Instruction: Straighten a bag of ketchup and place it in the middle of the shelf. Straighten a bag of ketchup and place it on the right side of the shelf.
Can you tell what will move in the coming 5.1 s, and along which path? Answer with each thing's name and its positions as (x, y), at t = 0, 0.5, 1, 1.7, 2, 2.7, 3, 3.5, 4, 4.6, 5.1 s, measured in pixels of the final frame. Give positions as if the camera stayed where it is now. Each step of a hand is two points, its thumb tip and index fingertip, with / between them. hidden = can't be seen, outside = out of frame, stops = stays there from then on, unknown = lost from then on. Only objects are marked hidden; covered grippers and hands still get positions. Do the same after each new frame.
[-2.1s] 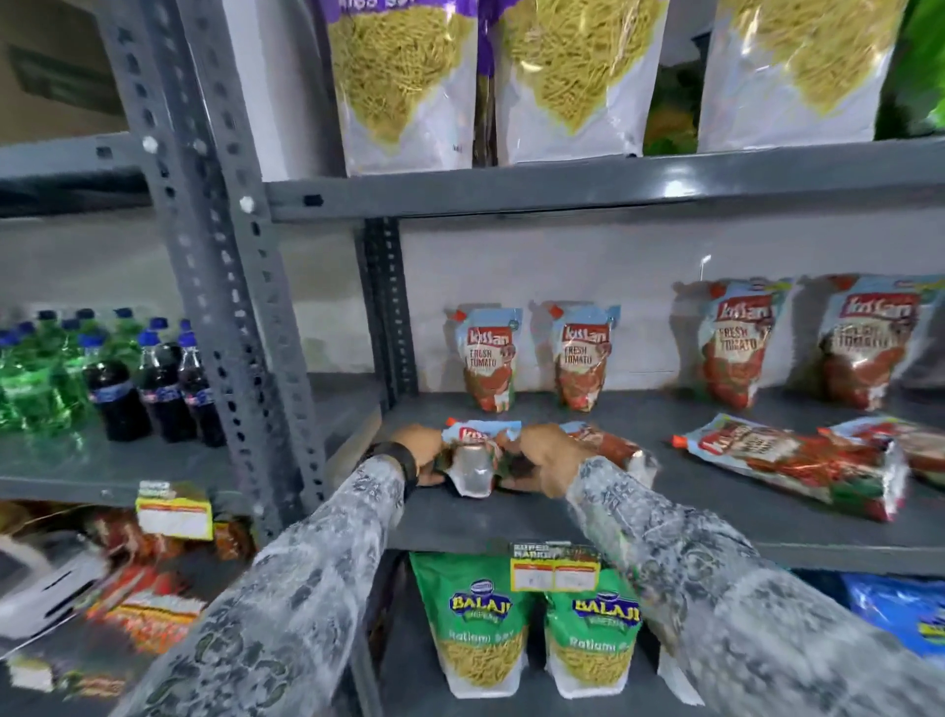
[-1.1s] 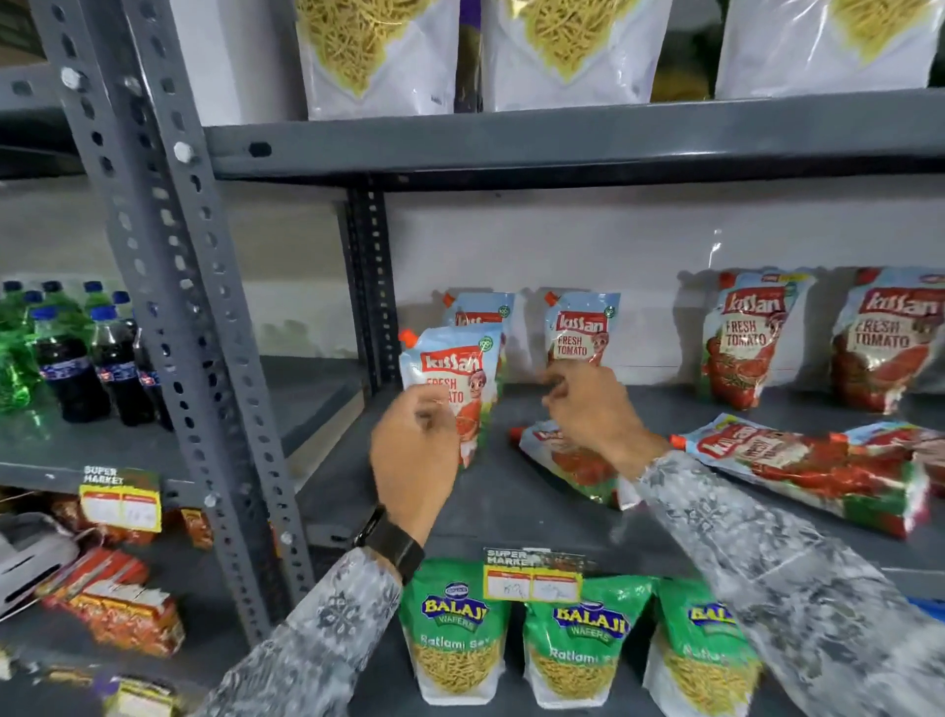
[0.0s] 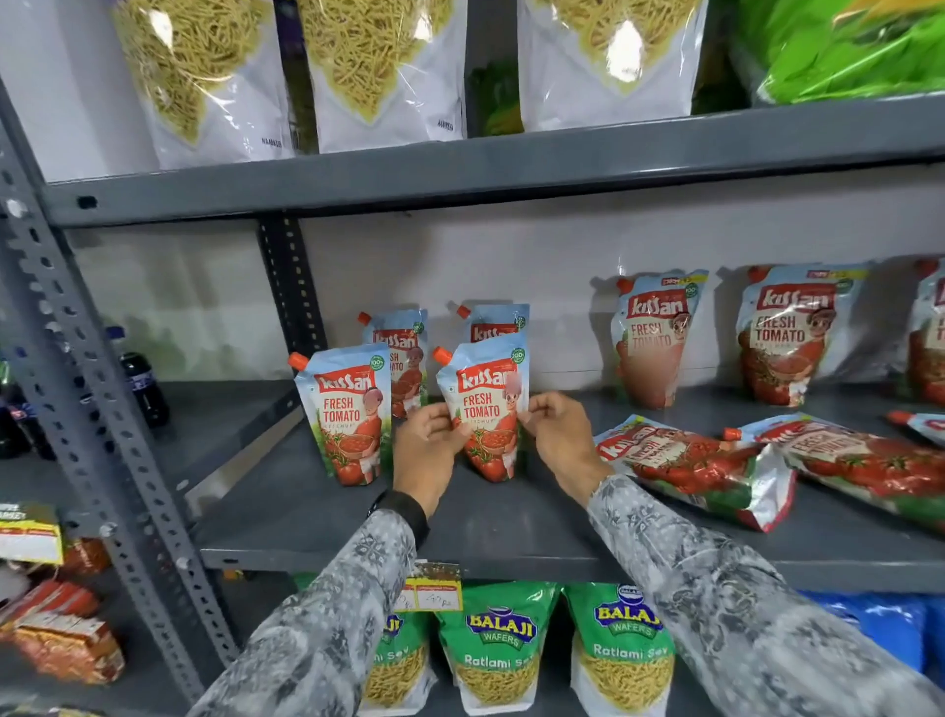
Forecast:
large Kissan ketchup pouch: (694, 469) (694, 469) (692, 467) (655, 385) stops
large Kissan ketchup pouch: (856, 463) (856, 463) (856, 463) (856, 463) (856, 463) (828, 473) (840, 403) (864, 386) (928, 377) stops
large Kissan ketchup pouch: (924, 426) (924, 426) (924, 426) (924, 426) (924, 426) (924, 426) (924, 426) (924, 426) outside outside outside
left hand: (472, 431)/(457, 412) (554, 471)/(549, 459) (666, 456)/(655, 467) (636, 402)/(597, 365) (635, 407)/(598, 371) (849, 458)/(847, 456) (874, 412)/(863, 380) (846, 401)/(808, 361) outside outside outside
right hand: (523, 417)/(521, 417) (650, 408)/(657, 401) (697, 437)/(703, 435) (694, 394)/(697, 391) (732, 383)/(728, 368) (863, 443)/(859, 445) (906, 380)/(888, 365) (910, 375)/(931, 362) outside outside outside

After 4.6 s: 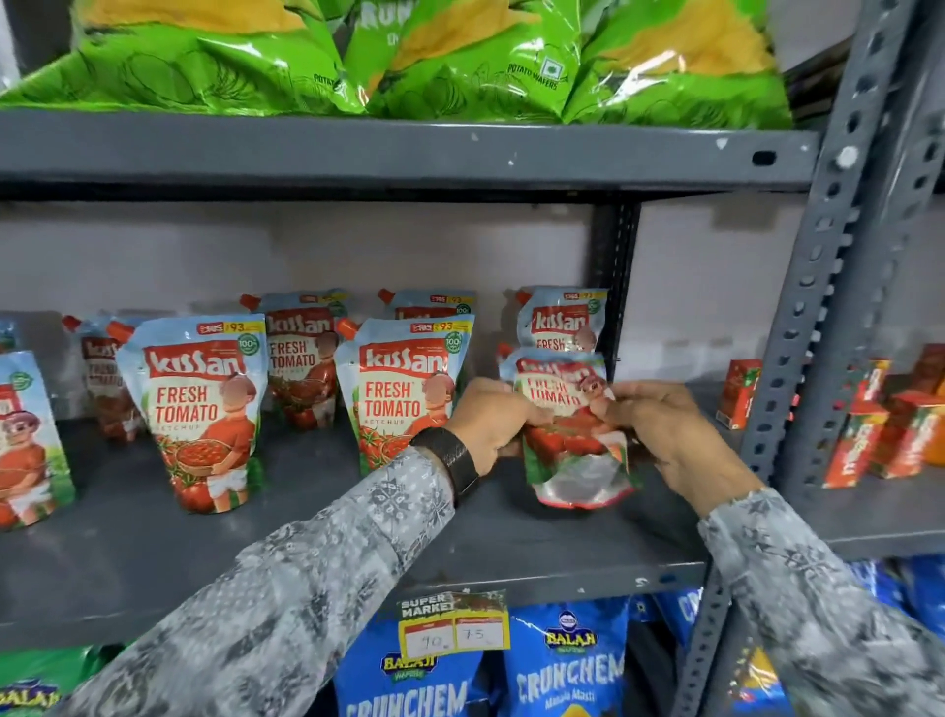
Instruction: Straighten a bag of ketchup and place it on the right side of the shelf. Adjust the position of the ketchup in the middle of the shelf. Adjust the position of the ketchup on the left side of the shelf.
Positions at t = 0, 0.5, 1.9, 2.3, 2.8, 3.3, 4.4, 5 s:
small Kissan ketchup pouch: (22, 439) (22, 439) (22, 439) (22, 439) (22, 439) (22, 439) (22, 439) outside
large Kissan ketchup pouch: (198, 411) (198, 411) (198, 411) (198, 411) (198, 411) (198, 411) (254, 415) (247, 417)
large Kissan ketchup pouch: (403, 393) (403, 393) (404, 405) (447, 413) (465, 419) stops
large Kissan ketchup pouch: (569, 426) (573, 406) (602, 406) (602, 406) (602, 406) (602, 406) (602, 406) hidden
left hand: (552, 421)/(547, 407) (559, 436)/(531, 394) (394, 455)/(372, 395) (432, 464)/(417, 407) (409, 481)/(391, 421) (157, 453)/(120, 414) (191, 485)/(184, 425) outside
right hand: (591, 415)/(597, 400) (600, 429)/(624, 387) (403, 480)/(429, 406) (444, 480)/(464, 417) (464, 496)/(497, 450) (198, 484)/(253, 415) (252, 473)/(292, 446) outside/(25, 443)

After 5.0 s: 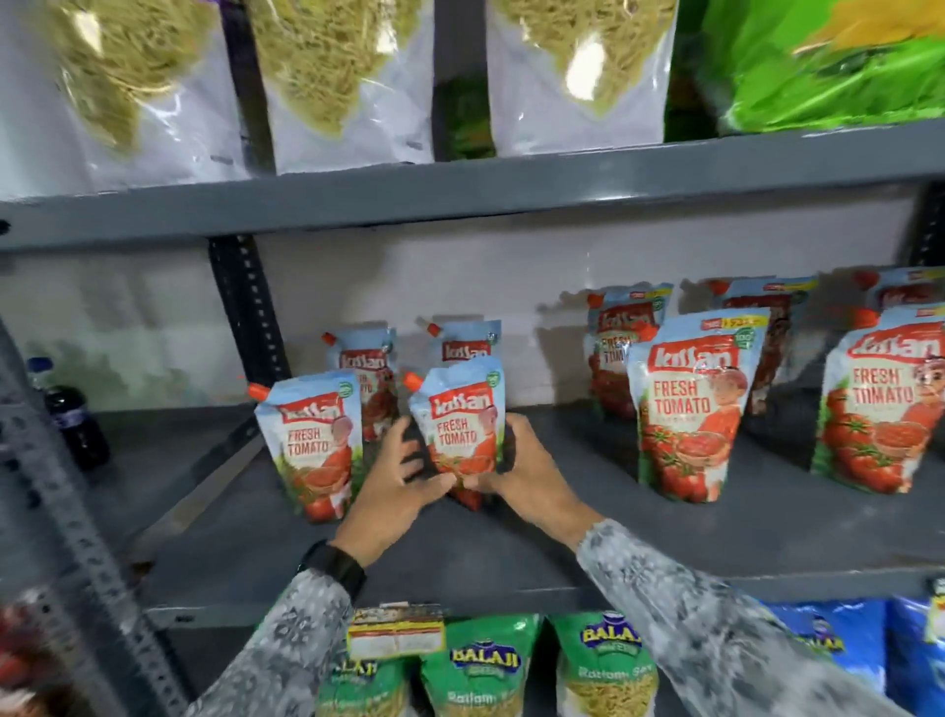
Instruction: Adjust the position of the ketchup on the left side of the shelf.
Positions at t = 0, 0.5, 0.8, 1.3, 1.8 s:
small Kissan ketchup pouch: (314, 445) (314, 445) (314, 445) (328, 442) (350, 440)
left hand: (453, 478)/(418, 417) (460, 474)/(449, 424) (337, 485)/(331, 461) (324, 492)/(319, 444) (333, 495)/(316, 446)
right hand: (465, 486)/(488, 433) (477, 481)/(503, 434) (431, 495)/(444, 475) (339, 490)/(361, 446) (353, 500)/(384, 445)

